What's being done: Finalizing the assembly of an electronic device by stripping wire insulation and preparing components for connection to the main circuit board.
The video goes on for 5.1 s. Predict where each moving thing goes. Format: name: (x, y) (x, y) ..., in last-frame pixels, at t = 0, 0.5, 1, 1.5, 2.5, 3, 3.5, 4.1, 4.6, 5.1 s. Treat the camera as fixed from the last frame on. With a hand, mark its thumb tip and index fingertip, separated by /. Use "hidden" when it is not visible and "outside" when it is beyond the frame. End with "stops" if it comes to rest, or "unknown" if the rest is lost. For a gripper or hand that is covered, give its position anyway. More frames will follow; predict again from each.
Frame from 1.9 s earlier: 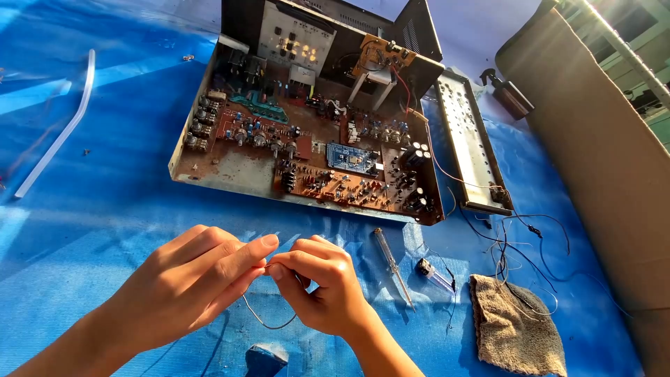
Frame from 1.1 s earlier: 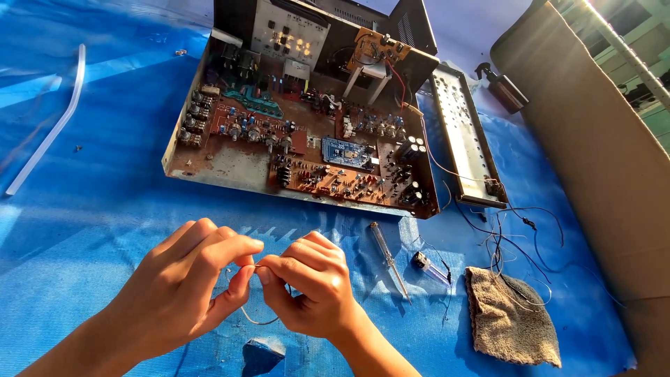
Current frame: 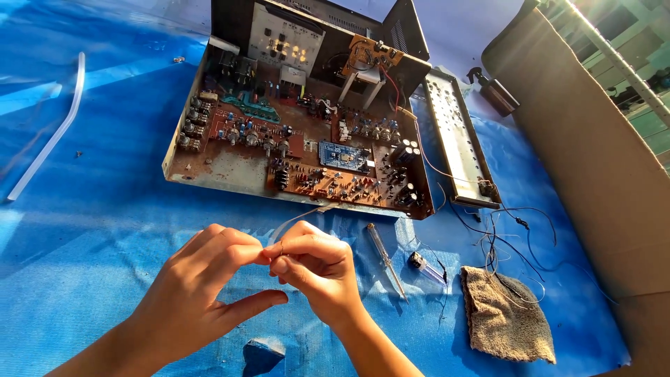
short thin gray wire: (285, 223) (270, 251) (266, 247) (268, 250) (205, 297) (199, 254) (201, 253) (225, 285) (225, 285) (216, 290)
translucent purple lighter: (427, 268) (427, 268) (428, 268) (429, 268) (294, 256) (292, 252) (293, 251) (285, 255) (286, 254) (320, 243)
left hand: (284, 302)/(266, 261) (255, 267)/(261, 251) (250, 259)/(251, 253) (253, 261)/(255, 251) (229, 235)/(239, 241) (246, 241)/(252, 236) (245, 235)/(251, 236) (250, 241)/(254, 241) (249, 240)/(254, 241) (232, 229)/(241, 232)
right hand: (274, 264)/(267, 257) (279, 256)/(272, 248) (341, 226)/(339, 225) (419, 273)/(421, 258) (301, 221)/(285, 266) (298, 222)/(285, 259) (301, 225)/(284, 257) (292, 227)/(279, 266) (294, 227)/(280, 265) (335, 221)/(309, 252)

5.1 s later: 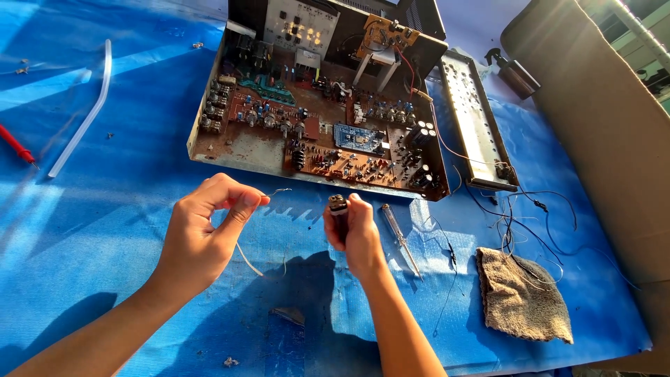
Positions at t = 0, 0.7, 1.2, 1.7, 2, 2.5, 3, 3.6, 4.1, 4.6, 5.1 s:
short thin gray wire: (244, 257) (207, 297) (199, 303) (207, 308) (211, 301) (209, 306) (209, 304) (207, 304) (206, 303) (214, 301) (226, 295)
translucent purple lighter: (339, 216) (358, 210) (350, 221) (334, 218) (287, 214) (276, 215) (279, 217) (275, 218) stops
left hand: (257, 201)/(266, 204) (249, 230)/(236, 236) (238, 229)/(225, 240) (257, 238)/(247, 239) (260, 237)/(255, 233) (256, 234)/(250, 235) (258, 234)/(249, 235) (259, 230)/(249, 233) (253, 231)/(247, 236) (252, 233)/(246, 233) (245, 233)/(240, 240)
right hand: (352, 198)/(328, 228) (370, 201)/(353, 214) (332, 219)/(346, 220) (321, 224)/(330, 217) (271, 222)/(275, 216) (270, 220)/(291, 233) (272, 223)/(279, 223) (267, 225)/(273, 222) (268, 224)/(279, 227) (267, 224)/(281, 229) (266, 226)/(285, 231)

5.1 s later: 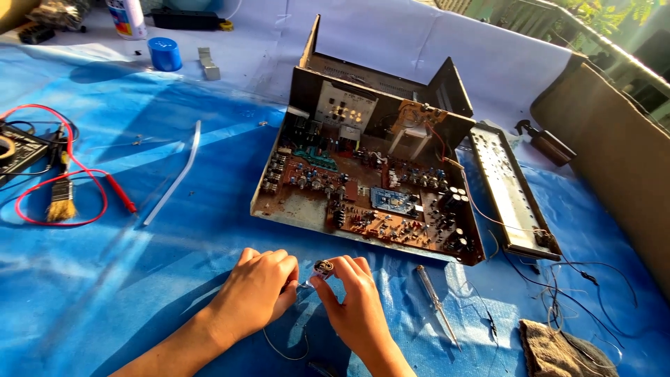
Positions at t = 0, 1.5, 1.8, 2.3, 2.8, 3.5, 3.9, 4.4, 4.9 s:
right hand: (312, 278)/(328, 285) (313, 280)/(326, 285) (313, 281)/(326, 284) (313, 281)/(324, 282) (312, 281)/(324, 283) (312, 281)/(325, 283) (313, 281)/(326, 285) (313, 280)/(322, 282) (314, 281)/(316, 273)

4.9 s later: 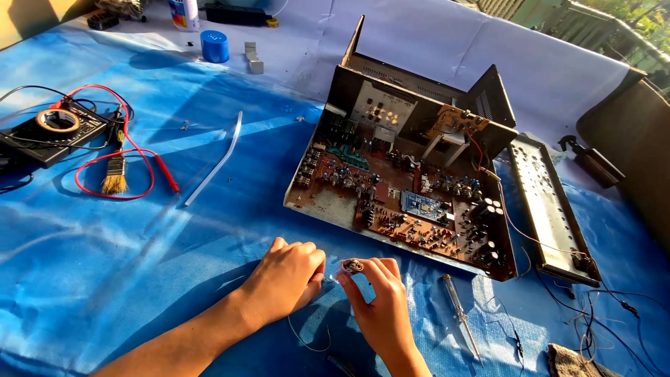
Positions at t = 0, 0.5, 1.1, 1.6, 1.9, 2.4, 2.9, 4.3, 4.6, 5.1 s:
short thin gray wire: (294, 332) (293, 334) (293, 333) (291, 333) (291, 333) (291, 333) (293, 333) (293, 330) (322, 309) (335, 297)
translucent purple lighter: (347, 270) (345, 268) (352, 267) (372, 258) (376, 255) (364, 259) (364, 259) (419, 297) (444, 302) (444, 302)
left hand: (318, 273)/(313, 279) (315, 276)/(311, 278) (315, 272)/(310, 280) (315, 273)/(309, 282) (316, 274)/(310, 280) (317, 273)/(310, 279) (318, 273)/(311, 279) (317, 278)/(316, 278) (341, 262)/(336, 266) (349, 279)/(348, 277)
right hand: (340, 276)/(341, 268) (340, 276)/(342, 269) (345, 273)/(346, 267) (357, 266)/(358, 262) (361, 264)/(360, 256) (349, 270)/(368, 288) (349, 270)/(368, 291) (405, 286)/(412, 257) (402, 268)/(393, 262) (368, 275)/(362, 275)

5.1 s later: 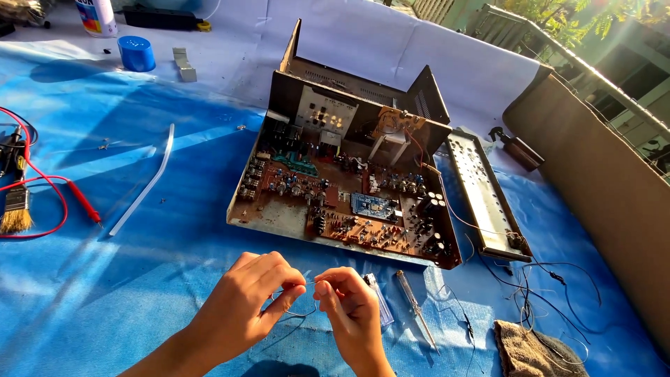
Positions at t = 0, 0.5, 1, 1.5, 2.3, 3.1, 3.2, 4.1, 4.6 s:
short thin gray wire: (289, 313) (291, 313) (290, 314) (290, 314) (278, 334) (280, 338) (279, 338) (259, 359) (255, 357)
right hand: (321, 284)/(316, 284) (331, 280)/(326, 282) (331, 282)/(327, 284) (335, 280)/(330, 284) (333, 286)/(334, 294) (334, 294)/(336, 300) (334, 295)/(335, 298) (337, 299)/(336, 312) (333, 301)/(333, 307)

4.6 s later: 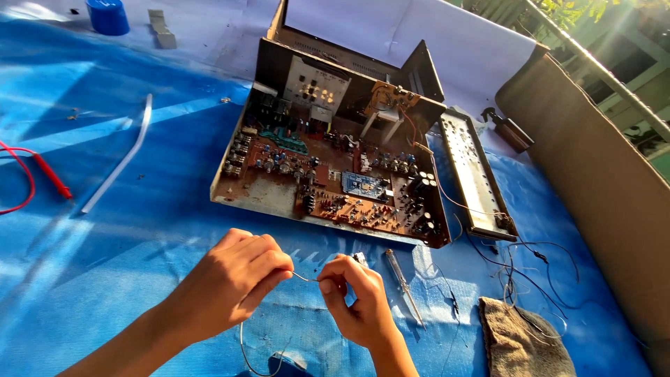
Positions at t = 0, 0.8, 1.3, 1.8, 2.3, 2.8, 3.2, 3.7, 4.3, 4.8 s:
short thin gray wire: (242, 337) (247, 334) stops
right hand: (323, 280)/(323, 287) (325, 284)/(327, 267) (329, 282)/(330, 279) (327, 285)/(329, 288) (326, 285)/(327, 289) (316, 284)/(321, 261) (315, 283)/(319, 270) (315, 282)/(316, 281) (322, 272)/(325, 274) (319, 276)/(322, 278)

